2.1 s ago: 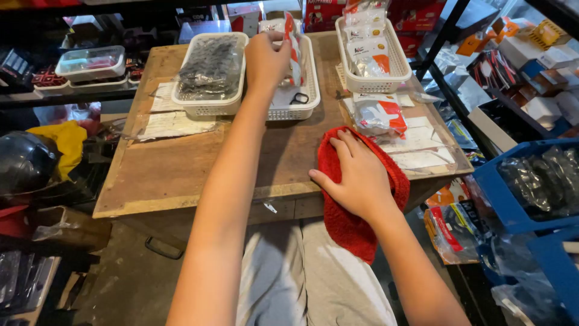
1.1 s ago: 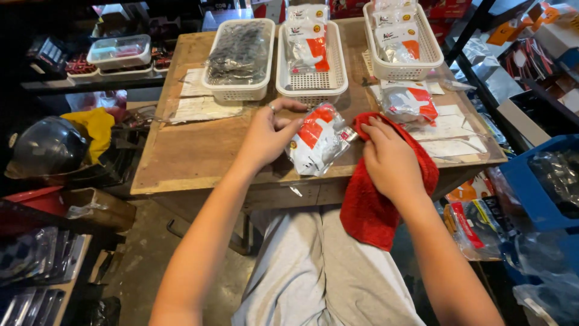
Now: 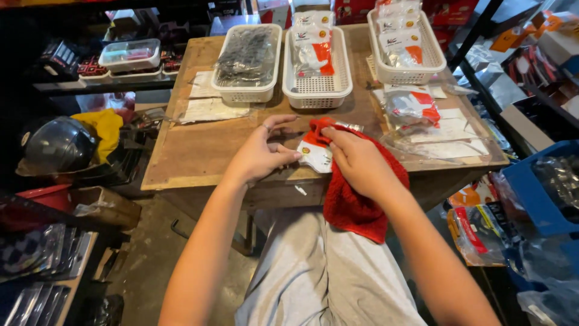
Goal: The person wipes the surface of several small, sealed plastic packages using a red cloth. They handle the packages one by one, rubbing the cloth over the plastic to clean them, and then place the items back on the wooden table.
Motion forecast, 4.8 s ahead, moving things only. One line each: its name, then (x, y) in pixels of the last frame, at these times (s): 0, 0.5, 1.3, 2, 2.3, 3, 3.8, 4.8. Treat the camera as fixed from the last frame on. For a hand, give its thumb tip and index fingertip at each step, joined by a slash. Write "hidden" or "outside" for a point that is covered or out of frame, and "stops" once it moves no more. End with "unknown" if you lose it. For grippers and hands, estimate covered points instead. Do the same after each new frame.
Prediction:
white and orange sealed plastic package: (318, 150) (318, 154) (328, 148) (332, 138) (331, 139) (325, 136) (333, 139) (317, 142)
red cloth: (360, 183) (358, 183) (352, 191) (359, 181) (359, 186) (362, 178) (370, 197) (380, 174)
left hand: (298, 157)/(294, 116) (310, 153)/(302, 121) (299, 131)/(289, 111) (308, 127)/(308, 106) (303, 121)/(289, 103) (301, 120)/(293, 109) (302, 120)/(289, 103) (305, 123)/(299, 113)
right hand: (334, 147)/(321, 132) (327, 163)/(317, 141) (343, 180)/(351, 149) (354, 142)/(350, 124) (358, 170)/(353, 145) (352, 133)/(346, 122) (378, 179)/(379, 167) (334, 152)/(341, 134)

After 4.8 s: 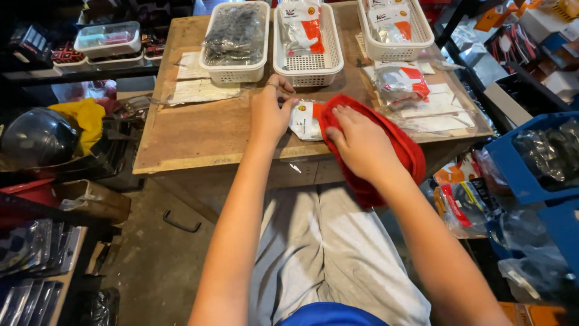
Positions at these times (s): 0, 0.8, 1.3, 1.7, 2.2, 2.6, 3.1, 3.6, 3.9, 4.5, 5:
white and orange sealed plastic package: (309, 120) (320, 118) (320, 111) (323, 113) (312, 103) (331, 108) (327, 113) (325, 113) (320, 114) (311, 111) (326, 118)
red cloth: (373, 149) (365, 161) (373, 159) (371, 168) (396, 166) (476, 146) (397, 156) (384, 153) (379, 154) (370, 151) (381, 167)
left hand: (297, 101)/(291, 91) (298, 102)/(293, 93) (291, 100)/(286, 89) (291, 99)/(280, 87) (362, 118)/(367, 99) (392, 143)/(381, 109) (342, 161)/(356, 136) (326, 155)/(336, 137) (328, 152)/(333, 143) (326, 152)/(330, 137) (326, 164)/(329, 133)
right hand: (327, 129)/(333, 112) (340, 143)/(341, 122) (334, 134)/(338, 103) (348, 164)/(357, 129) (427, 140)/(421, 132) (552, 124)/(532, 107) (359, 119)/(351, 113) (340, 161)/(339, 132) (329, 152)/(328, 120) (316, 102)/(317, 90) (365, 150)/(356, 128)

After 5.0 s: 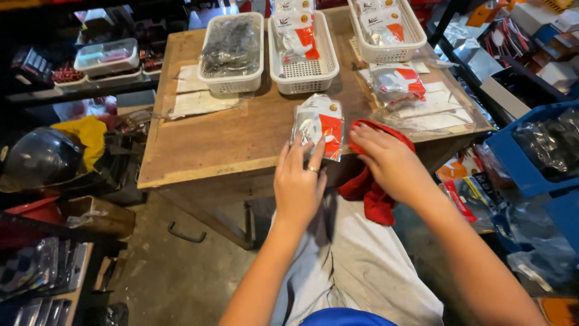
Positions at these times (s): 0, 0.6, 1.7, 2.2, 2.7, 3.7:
white and orange sealed plastic package: (319, 127) (306, 119) (311, 128) (317, 130) (309, 124) (313, 123)
red cloth: (375, 172) (368, 159) (365, 164) (370, 171) (361, 165) (361, 164)
left hand: (322, 171)/(323, 141) (320, 175)/(316, 150) (320, 174)/(323, 140) (324, 171)/(323, 143) (319, 163)/(316, 150) (310, 166)/(318, 148)
right hand: (359, 156)/(349, 135) (312, 137)/(317, 113) (325, 127)/(332, 102) (364, 138)/(358, 125) (319, 152)/(322, 123) (323, 147)/(332, 119)

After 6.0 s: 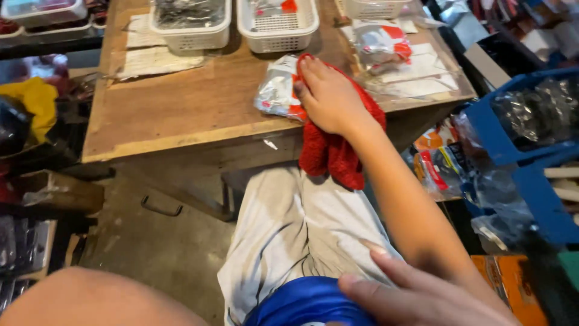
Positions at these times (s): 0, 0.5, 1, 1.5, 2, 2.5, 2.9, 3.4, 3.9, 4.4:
white and orange sealed plastic package: (280, 91) (282, 85) (286, 83) (283, 87) (281, 84) (293, 88) (291, 89) (295, 95) (295, 89) (294, 97)
red cloth: (338, 131) (340, 129) (346, 135) (339, 133) (338, 131) (337, 142) (337, 142) (333, 150) (334, 152) (342, 130)
right hand: (300, 86)/(302, 63) (299, 90)/(301, 66) (303, 125)/(295, 87) (287, 91)/(302, 59) (290, 89)/(302, 60) (301, 122)/(306, 87) (313, 123)/(307, 87) (317, 134)/(316, 108) (331, 129)/(326, 114) (334, 69)/(327, 66)

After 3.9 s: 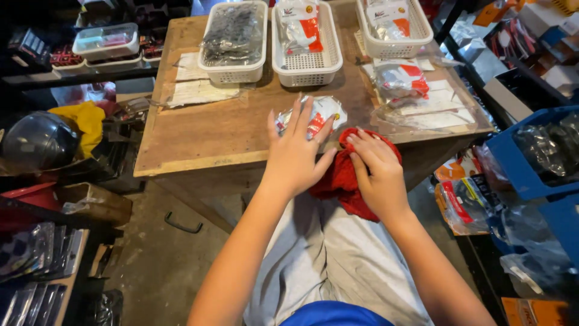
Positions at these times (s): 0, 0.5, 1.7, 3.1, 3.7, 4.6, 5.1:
white and orange sealed plastic package: (318, 116) (316, 123) (306, 118) (306, 121) (305, 124) stops
red cloth: (353, 174) (360, 155) (353, 167) (349, 170) (352, 181) (351, 186) (357, 185)
left hand: (334, 152)/(332, 123) (306, 140)/(284, 94) (307, 145)/(274, 96) (276, 126)/(269, 114) (268, 119)/(261, 119) (275, 133)/(272, 122) (274, 132)/(270, 119)
right hand: (350, 153)/(346, 139) (355, 101)/(349, 98) (306, 160)/(305, 120) (312, 167)/(315, 126) (317, 174)/(318, 139) (318, 170)/(316, 143) (322, 170)/(318, 142)

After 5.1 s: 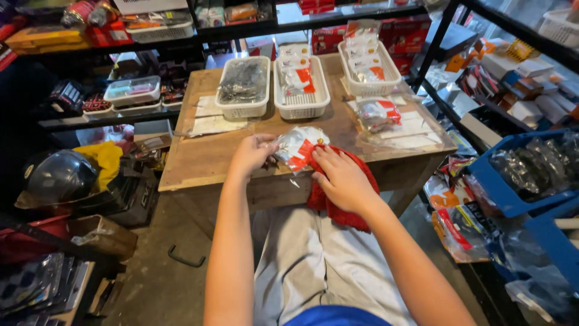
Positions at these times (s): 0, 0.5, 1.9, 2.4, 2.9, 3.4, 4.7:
red cloth: (344, 187) (343, 182) (349, 177) (348, 179) (347, 179) (347, 179) (355, 180)
left hand: (274, 147)/(271, 138) (278, 149)/(279, 149) (284, 145)/(284, 154) (287, 151)/(285, 154) (287, 145)/(286, 153) (284, 141)/(287, 150) (293, 140)/(279, 152)
right hand: (314, 174)/(311, 152) (308, 178)/(312, 151) (300, 185)/(318, 149) (303, 184)/(317, 151) (306, 184)/(316, 151) (314, 183)/(317, 150) (314, 182)/(317, 149)

